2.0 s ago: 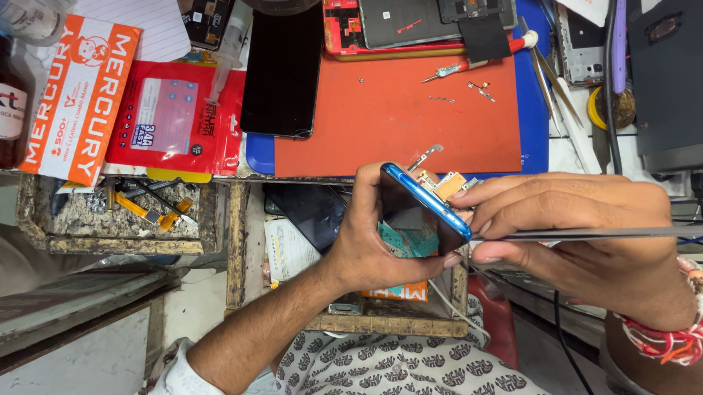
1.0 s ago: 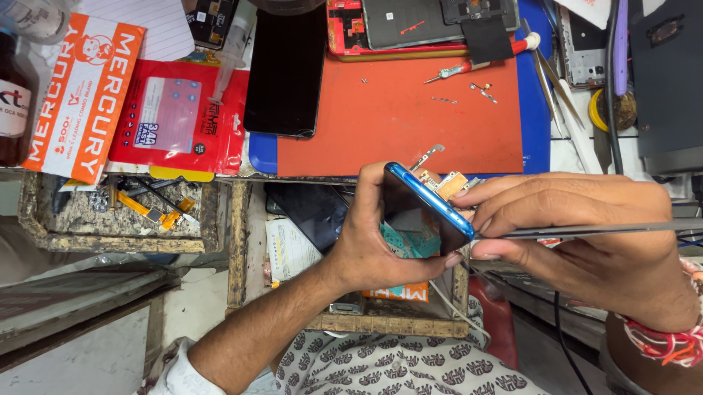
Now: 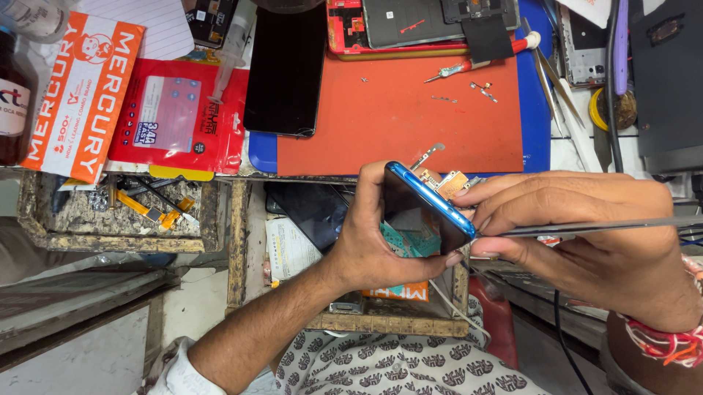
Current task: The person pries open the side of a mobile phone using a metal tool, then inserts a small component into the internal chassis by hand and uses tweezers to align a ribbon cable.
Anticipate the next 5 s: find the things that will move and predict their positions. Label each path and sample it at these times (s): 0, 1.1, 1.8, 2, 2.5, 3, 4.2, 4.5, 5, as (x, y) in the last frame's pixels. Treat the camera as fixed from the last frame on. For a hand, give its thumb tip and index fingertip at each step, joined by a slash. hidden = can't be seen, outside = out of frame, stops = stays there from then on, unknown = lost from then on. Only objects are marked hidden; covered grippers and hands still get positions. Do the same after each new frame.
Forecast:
long metal tweezers: (589, 227) (589, 224) (587, 223) (591, 222) (594, 225) (592, 225) (539, 328) stops
right hand: (480, 249)/(493, 227) (481, 245)/(490, 227) (479, 244)/(487, 226) (481, 242)/(493, 226) (484, 245)/(498, 228) (482, 247)/(495, 230) (474, 273)/(505, 270) (471, 271)/(497, 267) (474, 269)/(498, 267)

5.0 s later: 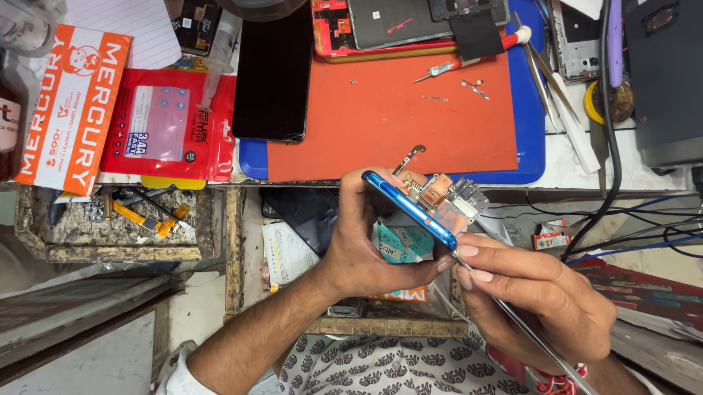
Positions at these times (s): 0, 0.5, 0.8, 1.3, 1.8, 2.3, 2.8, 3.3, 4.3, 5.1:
opened blue smartphone: (410, 213) (413, 214) (412, 215) (411, 214) (413, 213) (413, 216) (417, 220) (419, 219) (418, 219) (379, 209)
long metal tweezers: (523, 325) (524, 325) (523, 324) (524, 325) (524, 323) (526, 325) (527, 331) (527, 330) (527, 330) (544, 330)
left hand: (445, 262)/(394, 190) (444, 261)/(398, 184) (444, 261)/(398, 183) (444, 260)/(395, 189) (444, 261)/(396, 185) (445, 261)/(397, 187) (446, 267)/(399, 189) (444, 265)/(399, 186) (448, 265)/(401, 186) (396, 253)/(389, 154)
right hand: (461, 268)/(484, 265) (463, 268)/(483, 262) (462, 267)/(483, 263) (463, 269)/(484, 265) (462, 268)/(483, 264) (463, 272)/(484, 267) (462, 268)/(482, 270) (460, 266)/(481, 269) (459, 269)/(480, 267) (490, 294)/(523, 281)

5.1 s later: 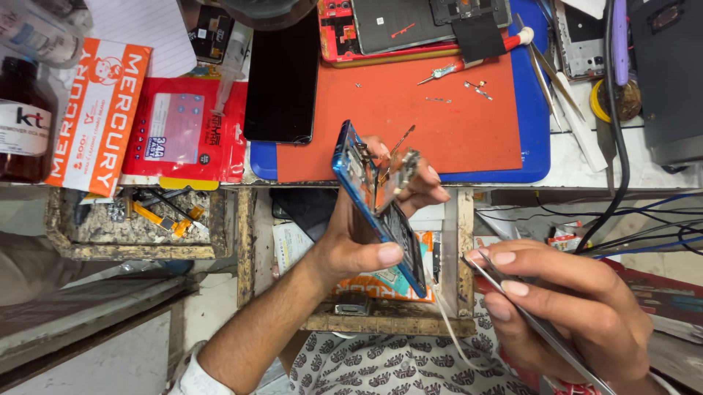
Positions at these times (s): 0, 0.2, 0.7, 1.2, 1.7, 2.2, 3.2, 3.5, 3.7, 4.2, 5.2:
opened blue smartphone: (379, 208) (377, 209) (375, 207) (381, 205) (410, 205) (412, 209) stops
long metal tweezers: (540, 327) (543, 324) (536, 321) (525, 318) (530, 300) (499, 310) (506, 312) stops
left hand: (395, 251)/(389, 155) (384, 252)/(389, 155) (384, 248)/(390, 148) (405, 251)/(387, 154) (443, 263)/(398, 177) (446, 259)/(395, 184) (446, 258)/(396, 178) (448, 258)/(397, 181) (448, 260)/(395, 177) (447, 260)/(395, 180) (446, 263)/(397, 174)
right hand: (488, 292)/(519, 278) (487, 283)/(516, 272) (473, 280)/(500, 270) (464, 270)/(491, 263) (479, 266)/(518, 261) (454, 273)/(481, 268) (453, 269)/(475, 265) (451, 266)/(477, 262) stops

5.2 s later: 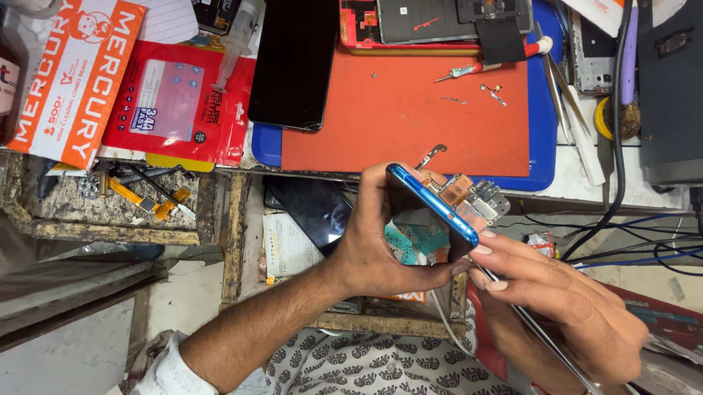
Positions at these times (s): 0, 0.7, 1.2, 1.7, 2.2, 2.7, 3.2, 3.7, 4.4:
opened blue smartphone: (432, 211) (429, 212) (430, 212) (431, 210) (425, 205) (419, 206) (391, 255) (356, 351) (390, 327)
long metal tweezers: (533, 326) (532, 327) (533, 327) (536, 327) (553, 327) (625, 263) (680, 341) (575, 389) (567, 340)
left hand: (455, 269)/(416, 175) (458, 267)/(417, 180) (458, 268)/(415, 179) (457, 267)/(415, 177) (455, 261)/(411, 176) (456, 264)/(409, 171) (452, 310)/(373, 235) (427, 325)/(336, 326) (436, 297)/(372, 301)
right hand: (473, 275)/(501, 271) (469, 271)/(499, 271) (471, 270)/(499, 271) (472, 270)/(500, 269) (502, 298)/(550, 292) (549, 292)/outside outside/(664, 341) (479, 357)/(485, 347) (461, 321)/(491, 314)

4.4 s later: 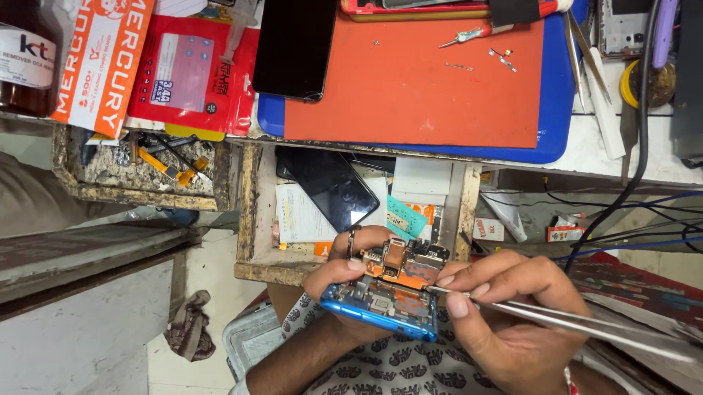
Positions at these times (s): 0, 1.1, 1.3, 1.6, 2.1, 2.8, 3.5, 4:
opened blue smartphone: (384, 298) (388, 298) (387, 296) (393, 289) (394, 232) (389, 223) stops
long metal tweezers: (560, 320) (545, 288) (534, 288) (534, 283) (511, 225) (504, 217) stops
left hand: (435, 273)/(365, 272) (419, 284)/(357, 273) (426, 285)/(361, 273) (432, 280)/(369, 269) (420, 245)/(361, 225) (415, 237)/(352, 211) stops
right hand: (455, 296)/(485, 291) (454, 274)/(478, 275) (452, 275)/(476, 274) (454, 268)/(480, 268) (448, 228)/(469, 226) (444, 221)/(464, 216) stops

